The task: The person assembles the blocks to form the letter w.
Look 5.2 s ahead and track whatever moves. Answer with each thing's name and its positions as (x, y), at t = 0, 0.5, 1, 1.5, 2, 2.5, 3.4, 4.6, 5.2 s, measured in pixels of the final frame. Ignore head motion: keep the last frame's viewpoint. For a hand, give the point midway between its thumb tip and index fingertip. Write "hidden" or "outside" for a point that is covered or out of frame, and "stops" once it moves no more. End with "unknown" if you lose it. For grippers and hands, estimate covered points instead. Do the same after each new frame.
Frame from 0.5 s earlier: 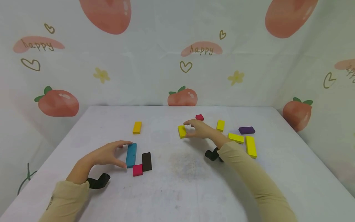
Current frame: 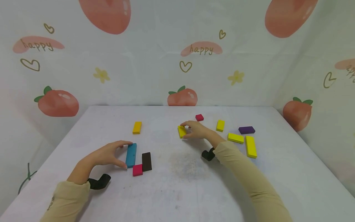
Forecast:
long blue block: (131, 155) (131, 156) (134, 148) (160, 141) (169, 140) (163, 141) stops
short yellow block: (182, 131) (182, 132) (182, 132) (182, 132) (182, 132) (182, 132) (182, 132) (159, 126) (157, 128)
left hand: (128, 156) (128, 157) (131, 150) (156, 144) (165, 144) (161, 145) (160, 146) (160, 149) (160, 149)

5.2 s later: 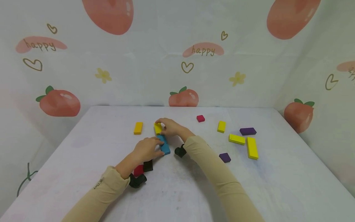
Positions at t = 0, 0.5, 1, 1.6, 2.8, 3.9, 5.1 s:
red square block: (139, 171) (139, 171) (139, 171) (139, 171) (139, 171) (154, 166) (175, 156)
left hand: (161, 150) (161, 150) (161, 149) (158, 141) stops
right hand: (156, 129) (156, 129) (157, 129) (162, 132) (139, 172) (155, 167) (176, 157)

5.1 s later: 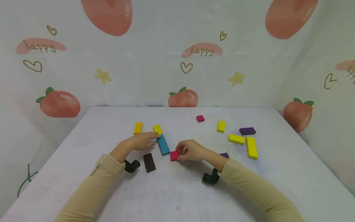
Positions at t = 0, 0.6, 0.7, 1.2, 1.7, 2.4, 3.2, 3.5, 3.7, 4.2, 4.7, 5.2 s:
dark brown block: (149, 162) (149, 162) (149, 162) (149, 162) (149, 162) (149, 162) (149, 162) (149, 163) (149, 163) (160, 155) (178, 142) (181, 142)
right hand: (176, 157) (175, 157) (175, 157) (175, 157) (175, 156) (163, 158) (149, 163) (149, 163) (149, 164) (160, 156) (179, 143) (182, 143)

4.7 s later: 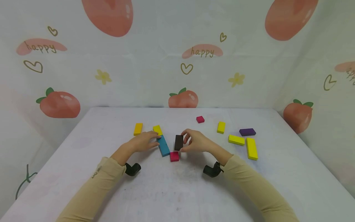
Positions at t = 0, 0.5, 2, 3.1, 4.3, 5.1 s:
left hand: (157, 142) (158, 142) (159, 144) (160, 145) (160, 145) (162, 156)
right hand: (179, 144) (182, 144) (181, 147) (182, 147) (159, 126) (146, 127)

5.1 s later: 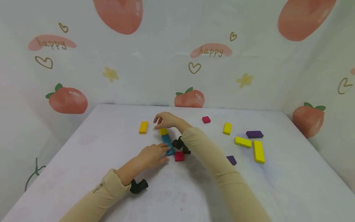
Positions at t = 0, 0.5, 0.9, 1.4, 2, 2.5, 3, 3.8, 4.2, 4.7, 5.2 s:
orange-yellow block: (144, 127) (144, 127) (143, 127) (143, 127) (145, 126) (158, 121) (176, 122) (187, 131) stops
right hand: (152, 126) (143, 126) (142, 127) (141, 129) (143, 127) (156, 122) (174, 123) (187, 131) stops

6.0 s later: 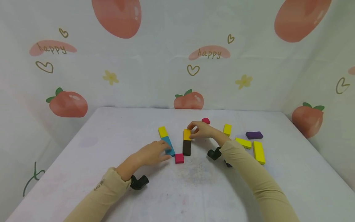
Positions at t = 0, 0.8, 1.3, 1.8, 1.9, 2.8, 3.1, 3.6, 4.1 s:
red square block: (206, 121) (206, 121) (206, 121) (206, 121) (206, 121) (205, 122) (204, 123) (200, 125) (196, 126)
left hand: (169, 155) (164, 143) stops
right hand: (187, 134) (190, 130) (206, 121) (206, 122) (206, 122) (205, 122) (204, 123) (200, 125) (196, 127)

